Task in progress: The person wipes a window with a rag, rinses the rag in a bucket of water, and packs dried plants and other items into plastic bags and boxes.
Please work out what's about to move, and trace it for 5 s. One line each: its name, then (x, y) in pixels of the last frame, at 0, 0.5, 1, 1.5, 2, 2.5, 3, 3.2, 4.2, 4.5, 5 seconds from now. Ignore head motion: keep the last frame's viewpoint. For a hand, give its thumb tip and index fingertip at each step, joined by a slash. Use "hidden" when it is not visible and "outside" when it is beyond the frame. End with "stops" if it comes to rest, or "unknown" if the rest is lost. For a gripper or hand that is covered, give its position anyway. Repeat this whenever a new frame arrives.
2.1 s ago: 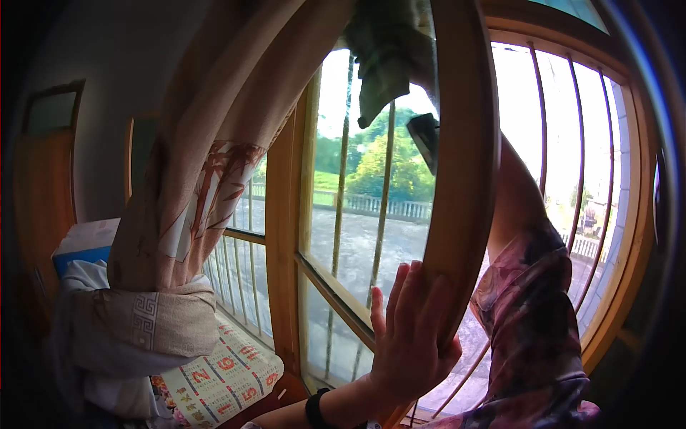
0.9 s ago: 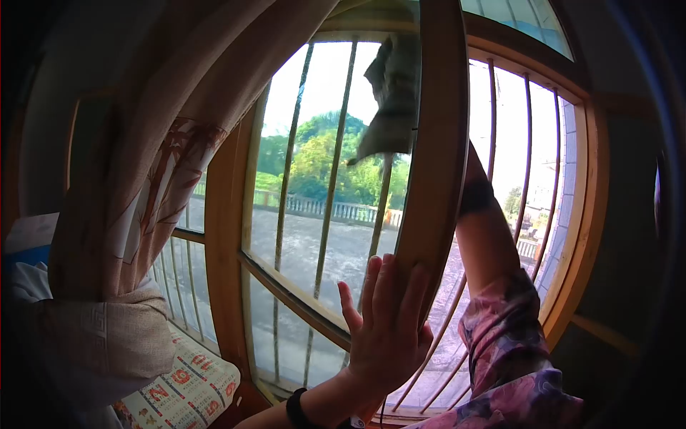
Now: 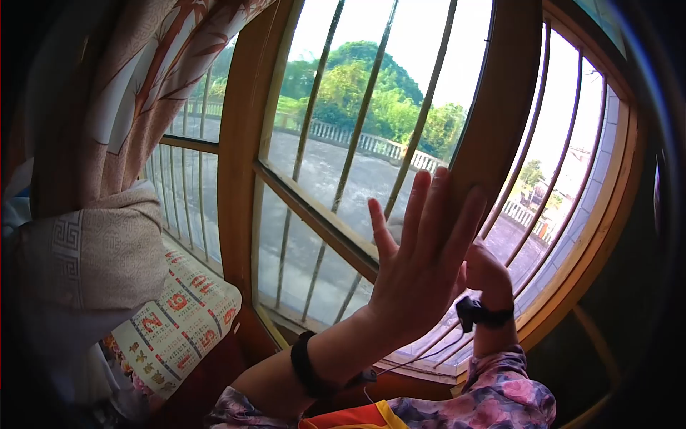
grey rag: hidden (389, 346) (329, 336) (265, 186) (287, 203) (339, 248) (253, 254) (272, 282) (271, 321) (311, 354) (327, 356)
yellow wooden window sash: (364, 156) (359, 165) (368, 164) (368, 170) (354, 161) (370, 171) (365, 177) (366, 182) (351, 228) (350, 222) (366, 221)
left hand: (457, 262)/(473, 188) (401, 385)/(399, 329) (295, 335)/(301, 301) (262, 179)/(257, 171) (317, 229)/(310, 211) (367, 279)/(357, 257) (265, 258)/(253, 246) (288, 283)/(279, 276) (267, 309)/(255, 306) (304, 338)/(300, 342) (314, 333)/(329, 336)

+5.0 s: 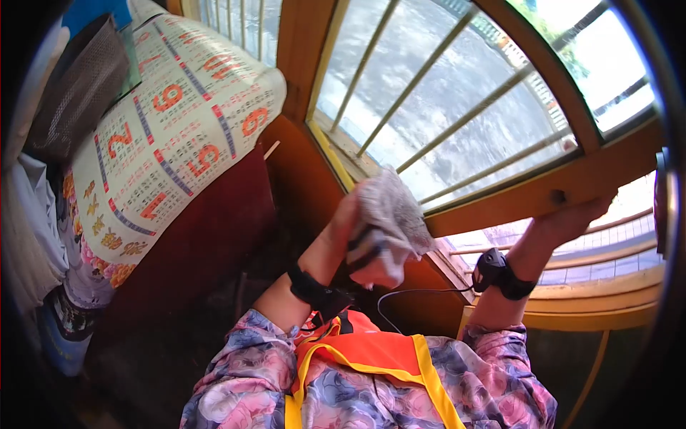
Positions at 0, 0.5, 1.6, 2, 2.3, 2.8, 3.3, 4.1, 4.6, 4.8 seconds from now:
grey rag: (386, 225) (340, 252) (315, 99) (299, 113) (321, 178) (356, 271) (413, 294) (351, 209) (299, 139) (321, 96)
yellow wooden window sash: (514, 59) (524, 73) (498, 43) (495, 43) (496, 51) (523, 65) (427, 66) outside outside outside
left hand: (379, 184)/(400, 196) (322, 201)/(366, 213) (319, 96)/(297, 88) (299, 99)/(292, 92) (316, 163)/(315, 168) (365, 247)/(371, 256) (414, 306)/(403, 268) (386, 279)/(346, 241) (351, 300)/(306, 254) (363, 292)/(331, 249)
right hand: (606, 187)/(600, 159) (602, 181)/(596, 159) (575, 171)/(594, 166) (572, 172)/(579, 162) (569, 167)/(589, 156) (595, 192)/(593, 170) (453, 295)/(429, 254) (359, 202)/(355, 195) (308, 113)/(302, 119) (329, 76)/(318, 73)

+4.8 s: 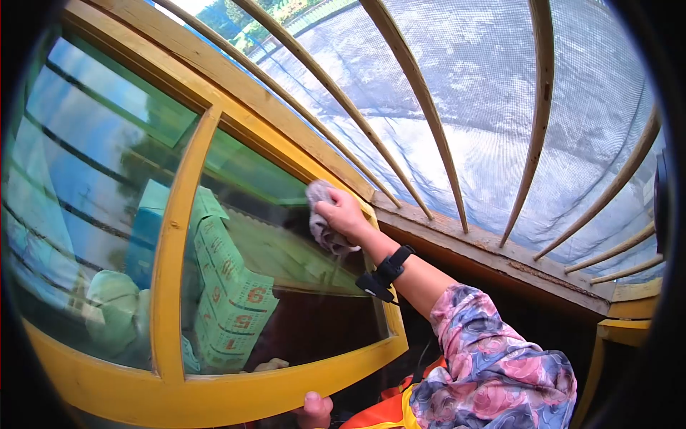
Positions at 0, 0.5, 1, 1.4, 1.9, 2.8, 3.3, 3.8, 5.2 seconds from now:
grey rag: (326, 220) (278, 330) (355, 268) (316, 310) (282, 317) (385, 254) (428, 284) (391, 263) (131, 334)
yellow wooden window sash: (166, 236) (161, 233) (164, 247) (166, 248) (177, 250) (217, 268) (224, 271) (171, 250) (116, 190)
left hand: (319, 393)/(285, 369) (319, 401)/(280, 358) (309, 400)/(286, 365) (310, 399)/(283, 363) (308, 400)/(280, 362) (296, 397)/(280, 365) (311, 394)/(291, 362) (313, 397)/(299, 372) (325, 389)/(264, 368)
right hand: (316, 206)/(316, 201) (329, 364)/(293, 368) (380, 268)/(358, 251) (350, 330)/(320, 328) (327, 321)/(278, 298) (389, 275)/(379, 255) (418, 314)/(405, 307) (390, 275)/(385, 258) (200, 386)/(134, 357)

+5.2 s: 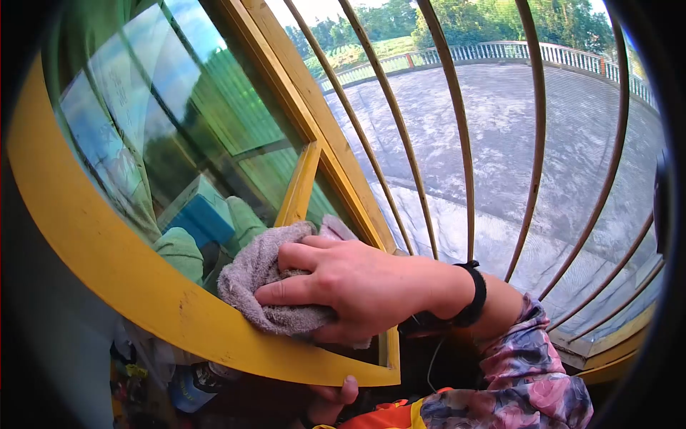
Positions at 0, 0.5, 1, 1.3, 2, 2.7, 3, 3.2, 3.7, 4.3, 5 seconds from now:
grey rag: (273, 279) (285, 267) (270, 261) (263, 282) (340, 148) (262, 61) (274, 100) (315, 149) (425, 337) (517, 402) outside
yellow wooden window sash: (209, 172) (205, 178) (204, 179) (200, 180) (213, 180) (190, 165) (196, 168) (198, 172) (249, 208) (370, 302) (433, 358)
left hand: (353, 381)/(312, 353) (355, 382)/(303, 356) (343, 378)/(295, 349) (346, 381)/(296, 351) (359, 380)/(313, 360) (349, 377)/(319, 352) (346, 374)/(313, 348) (352, 373)/(318, 344) (355, 384)/(318, 353) (345, 376)/(307, 350) (352, 362)/(335, 347)
right hand: (324, 326)/(268, 298) (315, 301)/(268, 294) (306, 297)/(262, 290) (303, 315)/(258, 304) (326, 155)/(321, 140) (254, 29)/(264, 7) (265, 90)/(263, 74) (310, 144)/(314, 140) (436, 334)/(407, 320) (526, 406)/(527, 384) outside/(546, 420)

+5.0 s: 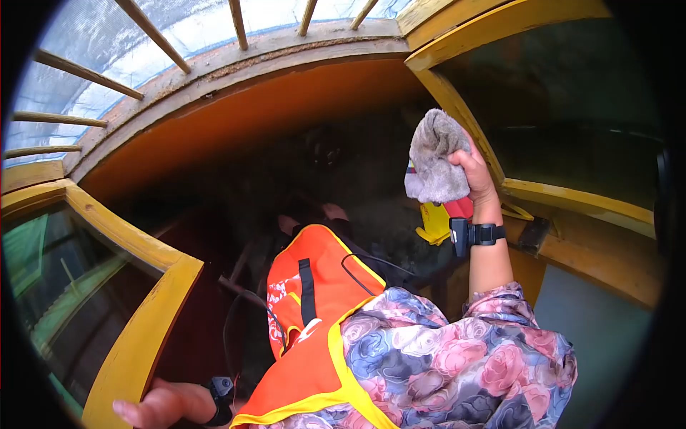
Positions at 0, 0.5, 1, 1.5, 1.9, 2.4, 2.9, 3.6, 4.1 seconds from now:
grey rag: (437, 159) (418, 167) (422, 166) (422, 168) (424, 176) (440, 190) (446, 191) (427, 330) (416, 416)
right hand: (453, 157)/(443, 124) (433, 164)/(418, 142) (437, 161)/(417, 148) (437, 162)/(418, 148) (441, 172)/(419, 154) (457, 183)/(428, 165) (466, 185)/(432, 171) (440, 327)/(414, 328) (415, 427)/(405, 422)

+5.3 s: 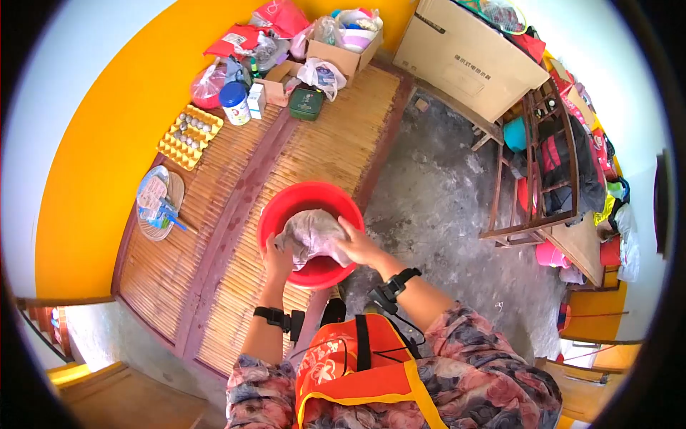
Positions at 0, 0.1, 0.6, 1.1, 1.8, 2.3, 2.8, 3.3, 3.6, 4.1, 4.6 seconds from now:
grey rag: (313, 237) (312, 227) (332, 226) hidden hidden hidden hidden hidden hidden hidden hidden
bunch of dried plants: hidden hidden hidden (512, 411) (512, 411) (508, 410) (525, 410) (559, 397) (567, 392) (568, 402) (561, 414)
left hand: (289, 246)/(273, 236) (298, 249)/(282, 236) (345, 239)/(336, 234) (513, 283)/(513, 276) (530, 371)/(531, 369) (507, 398)/(512, 390) (511, 406)/(508, 405) (551, 392)/(549, 395) (561, 387)/(557, 389) (554, 401)/(555, 399) (549, 412)/(549, 412)
right hand: (338, 240)/(339, 220) (339, 242)/(340, 227) (472, 287)/(469, 276) (504, 369)/(502, 366) (495, 413)/(485, 419) (489, 408)/(487, 411) (510, 406)/(513, 404) (536, 401)/(527, 411) (541, 394)/(537, 395) (551, 405)/(549, 408) (552, 413)/(545, 417)

